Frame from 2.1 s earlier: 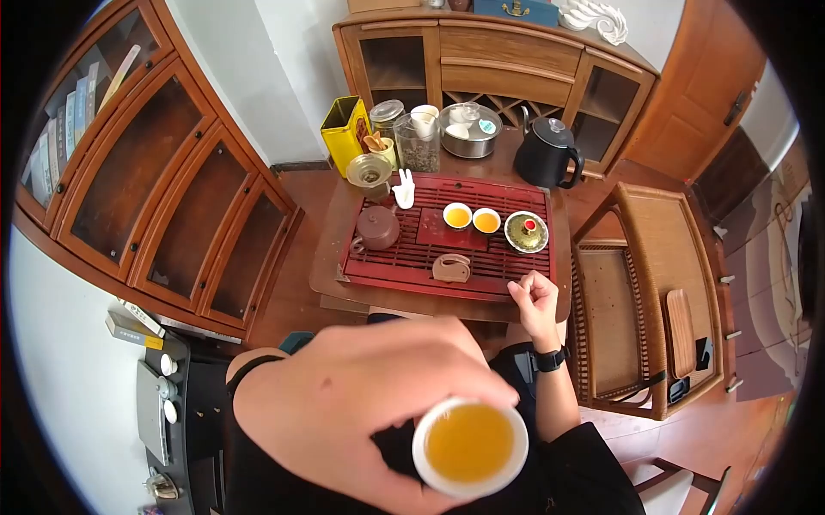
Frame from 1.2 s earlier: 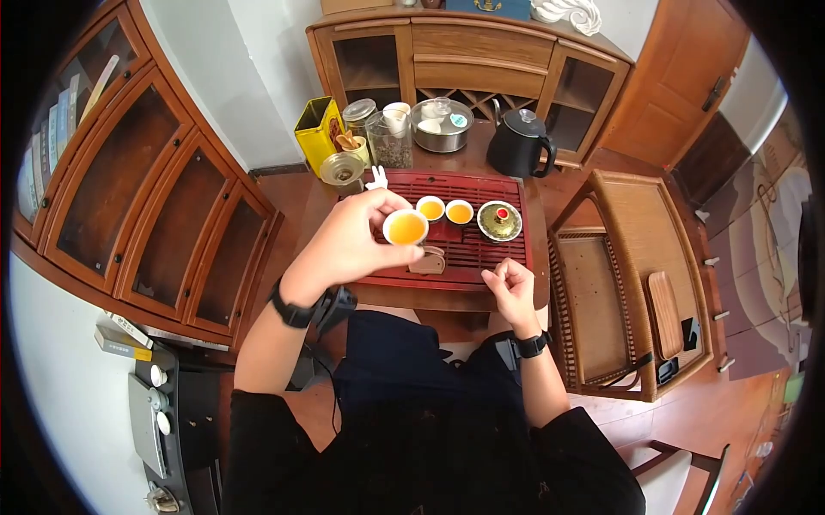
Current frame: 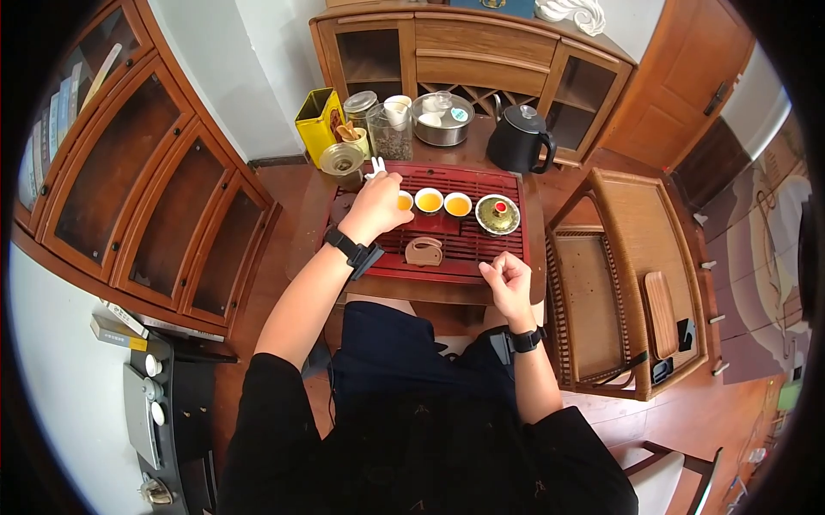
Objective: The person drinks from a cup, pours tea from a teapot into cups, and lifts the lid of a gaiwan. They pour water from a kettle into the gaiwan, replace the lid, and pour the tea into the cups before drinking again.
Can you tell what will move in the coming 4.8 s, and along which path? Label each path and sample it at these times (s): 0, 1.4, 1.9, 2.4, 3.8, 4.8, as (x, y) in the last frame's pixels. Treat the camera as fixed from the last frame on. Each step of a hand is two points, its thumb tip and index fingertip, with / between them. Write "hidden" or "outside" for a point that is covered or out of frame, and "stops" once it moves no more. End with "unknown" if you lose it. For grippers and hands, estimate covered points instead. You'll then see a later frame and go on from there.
small white teacup: (429, 201) (454, 336) (502, 459) (475, 242) (427, 202) hidden
left hand: (408, 215)/(398, 186) (454, 375)/(483, 295) (472, 432)/(497, 385) (471, 290)/(492, 212) (429, 218)/(429, 195) (462, 219)/(464, 190)

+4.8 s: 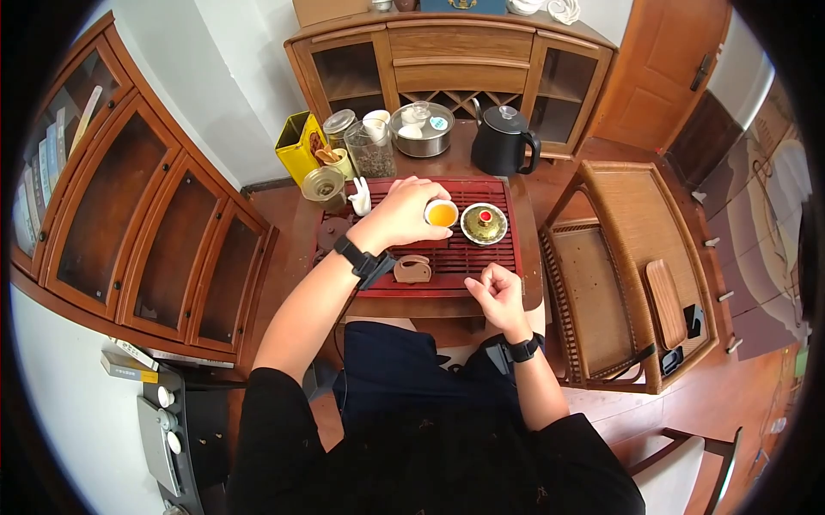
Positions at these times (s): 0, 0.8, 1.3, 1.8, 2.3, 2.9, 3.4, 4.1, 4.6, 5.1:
small white teacup: (441, 215) (449, 387) (487, 476) (458, 256) (446, 211) (440, 217) stops
brown clay teapot lid: (330, 227) (330, 227) (330, 227) (330, 227) (330, 227) (330, 227) (331, 228) (333, 231) (312, 226) (287, 250)
left hand: (446, 234)/(445, 203) (457, 420)/(506, 351) (473, 411)/(499, 402) (457, 288)/(470, 237) (449, 230)/(450, 201) (439, 234)/(444, 207) (423, 224)/(422, 189) (336, 228)/(322, 231) (308, 220)/(309, 237) (279, 250)/(294, 261)
right hand: (467, 281)/(490, 292) (466, 282)/(489, 293) (466, 283)/(489, 293) (466, 282)/(489, 292) (466, 283)/(490, 293) (466, 286)/(490, 295) (464, 286)/(489, 294) (463, 259)/(482, 272) (375, 224)/(383, 213) (379, 236)/(372, 208)

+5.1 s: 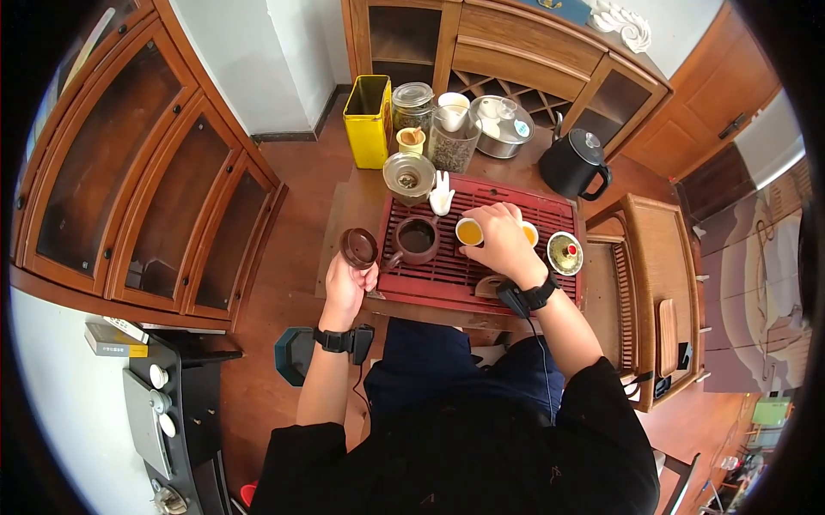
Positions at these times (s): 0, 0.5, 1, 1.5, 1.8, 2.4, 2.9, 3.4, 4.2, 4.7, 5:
small white teacup: (469, 232) (451, 230) (438, 226) (432, 229) (430, 233) (473, 209) (470, 214) stops
small white teacup: (500, 232) (500, 232) (500, 232) (500, 232) (500, 232) (500, 232) (499, 232) (498, 231) (473, 227) (433, 228) (428, 230)
brown clay teapot lid: (360, 247) (371, 255) stops
left hand: (345, 244)/(363, 259) (355, 250)/(377, 258) stops
right hand: (468, 248)/(467, 216) (450, 245)/(450, 215) (444, 242)/(435, 207) (447, 238)/(425, 212) (443, 238)/(417, 219) (473, 220)/(470, 195) (470, 228)/(468, 204) (496, 249)/(500, 206) (477, 242)/(472, 211) (441, 246)/(432, 209) (444, 237)/(423, 211)

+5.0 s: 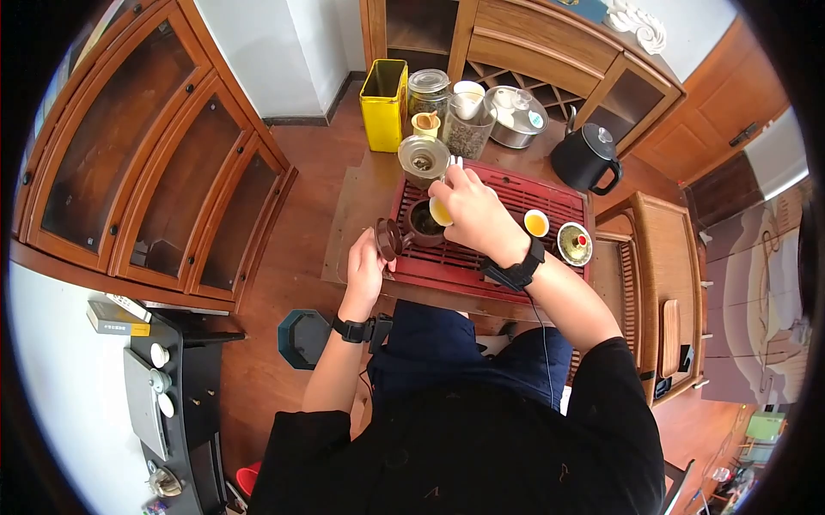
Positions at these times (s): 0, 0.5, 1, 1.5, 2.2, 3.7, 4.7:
small white teacup: (441, 211) (442, 213) (516, 200) (512, 205) stops
small white teacup: (536, 223) (536, 223) (536, 223) (536, 223) (538, 221) (441, 209) (544, 203)
right hand: (456, 219)/(437, 193) (454, 220)/(438, 199) (520, 216)/(517, 190) (510, 224)/(515, 198) (539, 241)/(541, 211) (456, 218)/(436, 192) (544, 215)/(544, 192)

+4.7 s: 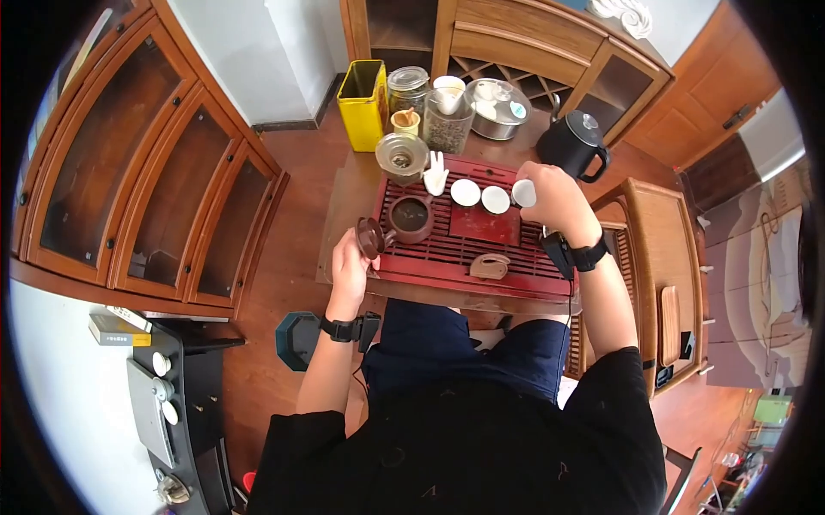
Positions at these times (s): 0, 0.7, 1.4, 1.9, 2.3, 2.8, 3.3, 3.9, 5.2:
brown clay teapot: (410, 219) (410, 219) (410, 219) (410, 219) (410, 219) (409, 222) (409, 226) (417, 210) (594, 109)
brown clay teapot lid: (369, 238) (370, 227) (418, 211) (417, 213) (416, 215) (416, 215) (413, 220) (425, 202) (603, 102)
black kettle lid: (584, 127) (584, 127) (584, 127) (584, 127) (584, 127) (584, 127) (580, 123) (606, 122) (631, 147)
left hand: (351, 232)/(373, 235) (356, 219)/(373, 230) (421, 204)/(401, 208) (420, 206)/(401, 209) (418, 200)/(394, 208) (402, 220)/(388, 214) (402, 222)/(391, 214) (406, 203)/(403, 198) (598, 91)/(587, 97)
right hand: (527, 205)/(525, 182) (521, 230)/(531, 193) (615, 291)/(627, 278) (620, 293)/(629, 283) (617, 292)/(626, 281) (626, 234)/(635, 218) (583, 125)/(592, 111) (618, 134)/(623, 122) (637, 308)/(646, 301)

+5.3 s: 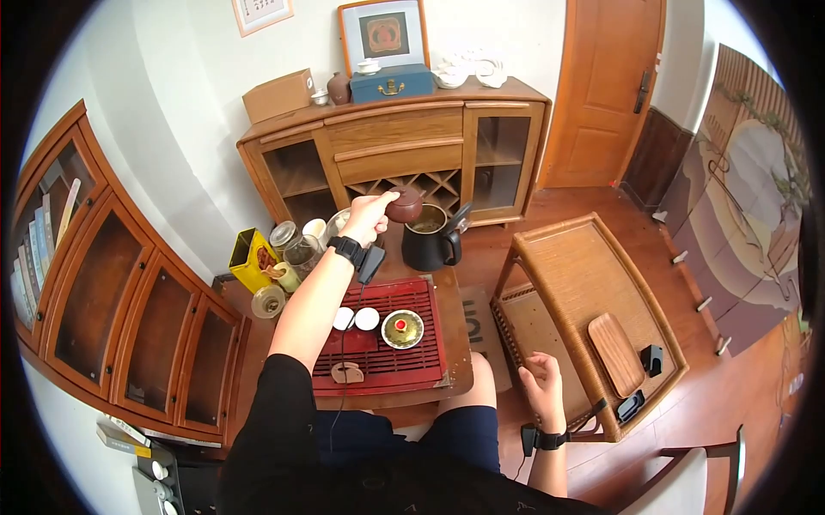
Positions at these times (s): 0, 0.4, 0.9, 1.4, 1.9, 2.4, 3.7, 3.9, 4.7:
brown clay teapot: (404, 206) (410, 211) (406, 212) (398, 208) (396, 201) (401, 198) (411, 191) (412, 191) (421, 198)
brown clay teapot lid: (404, 198) (411, 205) (409, 206) (402, 203) (400, 197) (406, 192) (416, 186) (417, 187) (427, 195)
left hand: (395, 192)/(388, 203) (404, 196)/(392, 209) (405, 197)/(396, 208) (400, 195)/(387, 199) (398, 191)/(382, 190) (405, 192)/(389, 184) (413, 193)/(410, 171) (413, 193)/(410, 179) (419, 207)/(423, 187)
right hand: (524, 370)/(532, 360) (536, 358)/(537, 352) (529, 367)/(530, 359) (526, 371)/(528, 362) (520, 371)/(523, 362) (518, 371)/(519, 365) (517, 372)/(520, 376) (517, 373)/(521, 377) (511, 376)/(517, 372)

